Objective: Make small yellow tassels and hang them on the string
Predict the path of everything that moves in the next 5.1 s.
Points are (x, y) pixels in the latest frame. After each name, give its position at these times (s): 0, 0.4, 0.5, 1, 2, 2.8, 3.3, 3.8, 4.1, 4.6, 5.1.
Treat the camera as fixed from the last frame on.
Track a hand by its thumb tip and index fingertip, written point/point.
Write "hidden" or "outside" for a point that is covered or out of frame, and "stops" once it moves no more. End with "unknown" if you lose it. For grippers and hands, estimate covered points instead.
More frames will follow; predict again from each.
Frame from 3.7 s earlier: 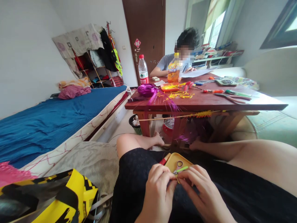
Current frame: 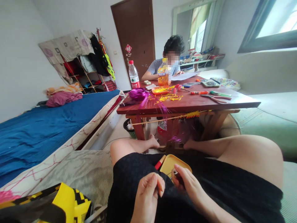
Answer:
red lighter: (178, 176) (180, 171) (181, 169) (183, 163) (186, 177) stops
thin dark wire stem: (164, 175) (165, 174) (165, 174) (164, 173) (161, 170) (158, 167) (164, 176) (174, 183) (175, 181) stops
small yellow tassel piece: hidden hidden hidden hidden hidden (182, 107) (171, 180) (176, 180) (178, 176) (175, 179) (177, 180)
left hand: (157, 173)/(161, 194) (154, 171)/(160, 193) (154, 171)/(160, 192) (153, 170)/(158, 190) (154, 170)/(159, 183) (149, 166)/(155, 179) (159, 170)/(163, 178) (177, 185)/(174, 192) (176, 180)/(176, 191) (178, 182)/(176, 192) (177, 182)/(174, 189)

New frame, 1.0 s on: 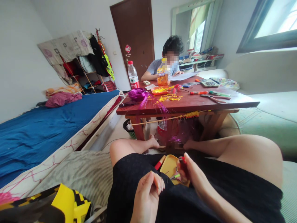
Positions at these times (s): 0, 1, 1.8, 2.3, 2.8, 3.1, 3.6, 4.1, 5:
red lighter: (183, 164) (187, 177) stops
thin dark wire stem: (164, 173) (161, 171) (157, 167) (164, 177) (174, 184) (175, 182) (176, 182) (176, 182) hidden
small yellow tassel piece: hidden hidden (182, 107) (171, 181) (176, 181) (178, 177) (175, 180) (177, 181) hidden
left hand: (152, 171)/(158, 191) (153, 171)/(159, 184) (149, 167)/(155, 180) (158, 170)/(162, 179) (177, 185)/(174, 193) (175, 181)/(176, 192) (178, 182)/(175, 193) (177, 183)/(174, 190) (181, 183)/(179, 186)

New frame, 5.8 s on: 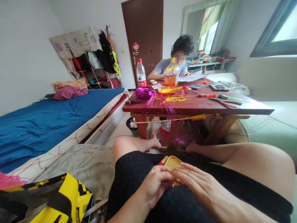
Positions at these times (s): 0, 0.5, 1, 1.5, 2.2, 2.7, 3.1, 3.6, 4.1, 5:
thin dark wire stem: hidden (176, 179) (176, 168) (176, 156) (175, 161) (178, 156) (178, 150) (180, 162) (178, 151) (177, 152)
small yellow tassel piece: hidden (176, 177) (176, 167) (175, 159) (175, 160) (177, 158) (177, 155) (181, 159) (177, 155) (175, 155)
left hand: (177, 179)/(176, 178) (177, 185)/(179, 183) (176, 173)/(180, 179) (178, 170)/(182, 176) (181, 167)/(180, 174) (177, 169)/(182, 174) (180, 170)/(185, 172) (181, 165)/(179, 167) (181, 171)/(188, 173) (180, 171)/(188, 174)
right hand: (188, 189)/(172, 178) (188, 186)/(178, 189) (176, 167)/(177, 173) (174, 156)/(175, 161) (179, 165)/(176, 170) (175, 159)/(180, 165) (177, 156)/(180, 160) (185, 173)/(180, 172) (175, 154)/(180, 161) (175, 153)/(178, 162)

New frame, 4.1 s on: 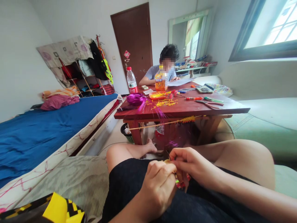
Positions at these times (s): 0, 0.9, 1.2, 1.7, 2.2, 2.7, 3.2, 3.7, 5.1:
thin dark wire stem: (169, 157) (168, 159) (175, 179) (173, 167) (173, 176) (168, 160) (170, 169) (171, 177) (170, 167)
small yellow tassel piece: (168, 162) (166, 161) (174, 173) (173, 170) (174, 175) (168, 163) (170, 171) (172, 177) (170, 168)
left hand: (173, 178)/(180, 179) (172, 177)/(179, 180) (175, 172)/(174, 177) (171, 174)/(177, 180) (176, 175)/(172, 175) (173, 180)/(178, 185) (174, 175)/(176, 182) (175, 178)/(172, 180) (166, 170)/(169, 169)
right hand: (166, 161)/(172, 167) (165, 160)/(170, 168) (174, 173)/(168, 171) (167, 161)/(171, 169) (180, 184)/(174, 186) (167, 159)/(171, 169) (171, 166)/(171, 177) (179, 185)/(171, 187) (170, 169)/(170, 176)

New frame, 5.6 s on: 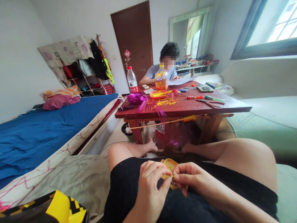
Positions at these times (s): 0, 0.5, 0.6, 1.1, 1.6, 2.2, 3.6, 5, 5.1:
left hand: (170, 176)/(172, 177) (170, 177)/(173, 180) (169, 177)/(172, 181) (168, 177)/(172, 182) (168, 176)/(170, 180) (165, 174)/(169, 172) (174, 178)/(171, 179) (173, 175)/(176, 185) (172, 175)/(175, 185)
right hand: (173, 176)/(177, 183) (173, 178)/(177, 185) (173, 178)/(177, 185) (169, 176)/(175, 184) (171, 177)/(175, 185) (176, 178)/(176, 185) (179, 173)/(171, 178) (176, 177)/(175, 185) (175, 177)/(176, 184)

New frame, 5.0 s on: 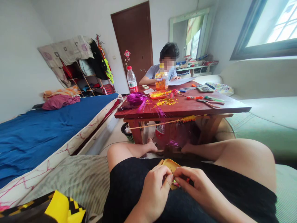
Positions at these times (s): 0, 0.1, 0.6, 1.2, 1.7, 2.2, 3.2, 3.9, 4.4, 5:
thin dark wire stem: (173, 173) (173, 172) (173, 171) (172, 174) (173, 171) (171, 170) (171, 178) stops
small yellow tassel piece: (174, 178) (174, 178) (174, 177) (172, 177) (173, 174) (172, 174) (172, 182) stops
left hand: (172, 175)/(175, 185) (171, 175)/(175, 185) (173, 172)/(173, 183) (173, 170)/(170, 181) (172, 166)/(173, 178) (174, 179)/(178, 185) (166, 174)/(169, 186) (170, 177)/(172, 190) (172, 182)/(173, 194) (171, 178)/(172, 190)
right hand: (175, 177)/(175, 185) (175, 177)/(175, 185) (175, 176)/(175, 184) (175, 177)/(172, 185) (172, 172)/(173, 180) (172, 175)/(174, 180) (176, 183)/(170, 184) (173, 188)/(175, 198) (174, 186)/(173, 194) (177, 184)/(173, 188)

